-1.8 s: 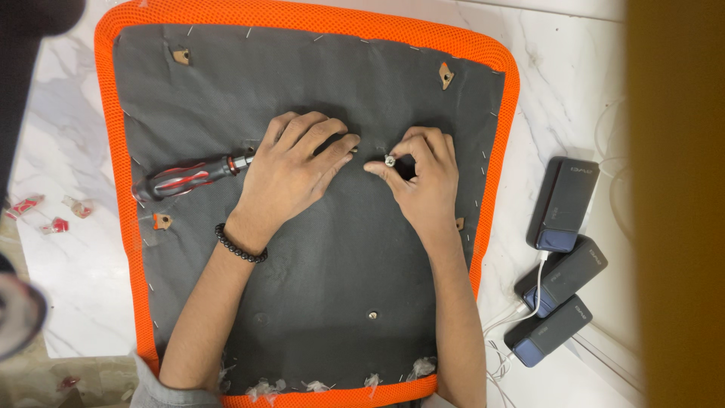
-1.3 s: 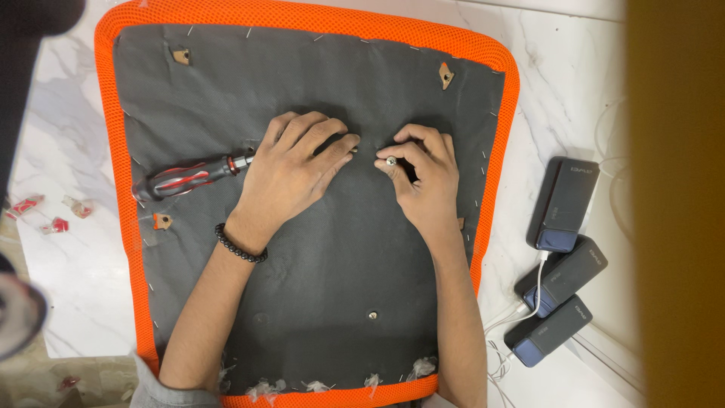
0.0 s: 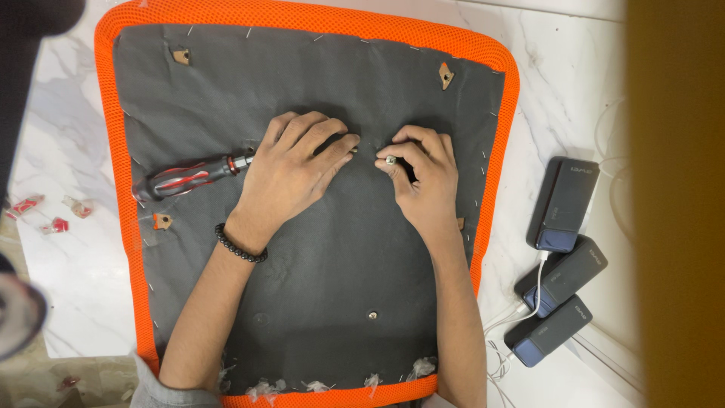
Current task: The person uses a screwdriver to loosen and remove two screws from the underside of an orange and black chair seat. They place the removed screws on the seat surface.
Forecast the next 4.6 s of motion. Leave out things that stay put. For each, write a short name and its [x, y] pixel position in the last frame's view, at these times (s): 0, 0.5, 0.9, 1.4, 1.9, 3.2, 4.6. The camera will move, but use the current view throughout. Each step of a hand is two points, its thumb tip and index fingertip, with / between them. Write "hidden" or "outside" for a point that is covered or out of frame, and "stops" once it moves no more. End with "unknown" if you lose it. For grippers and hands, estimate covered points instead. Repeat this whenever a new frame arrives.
red and black screwdriver: [202, 175] [202, 175] [202, 175] [202, 175] [202, 175] [202, 175] [234, 192]
silver screw: [390, 160] [390, 159] [390, 160] [389, 160] [390, 160] [427, 174] [427, 174]
left hand: [352, 158]/[354, 139] [352, 159]/[354, 140] [352, 158]/[354, 139] [351, 159]/[353, 139] [350, 158]/[354, 139] [250, 102]/[256, 89] [139, 82]/[113, 61]
right hand: [372, 159]/[382, 151] [370, 161]/[389, 153] [371, 160]/[388, 151] [374, 155]/[387, 151] [366, 165]/[384, 152] [324, 158]/[331, 143] [303, 180]/[304, 177]

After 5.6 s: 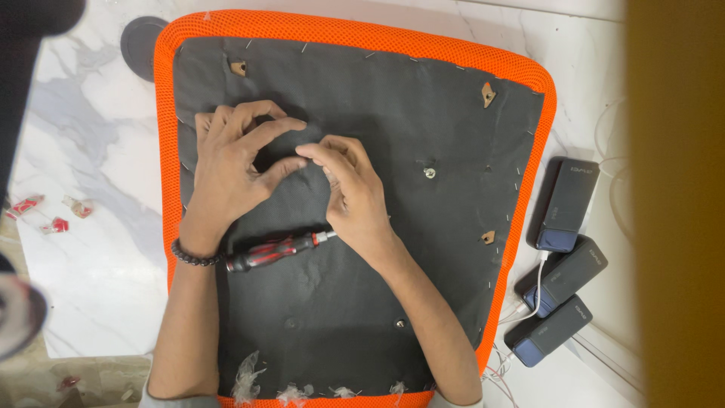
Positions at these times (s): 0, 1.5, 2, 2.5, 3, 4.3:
left hand: [308, 172]/[300, 130] [262, 143]/[278, 134] stops
right hand: [332, 174]/[302, 148] [278, 169]/[290, 157] [284, 170]/[278, 158] [286, 174]/[277, 155] [289, 170]/[282, 152] [285, 173]/[283, 157]

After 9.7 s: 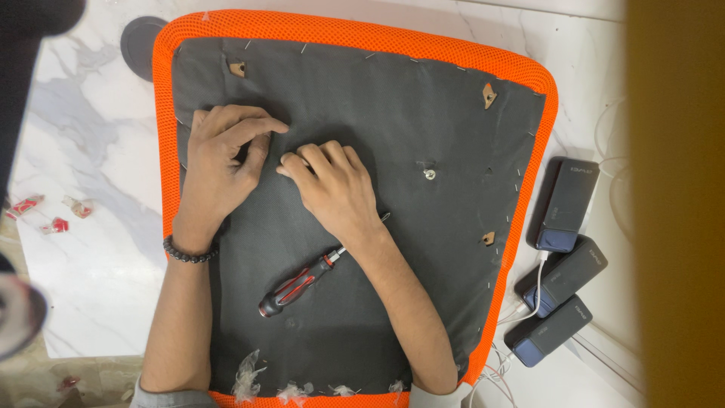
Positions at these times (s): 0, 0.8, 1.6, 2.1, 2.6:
right hand: [279, 169]/[291, 161] [278, 168]/[292, 159] [286, 172]/[286, 153] [296, 168]/[291, 157] [285, 170]/[293, 156]

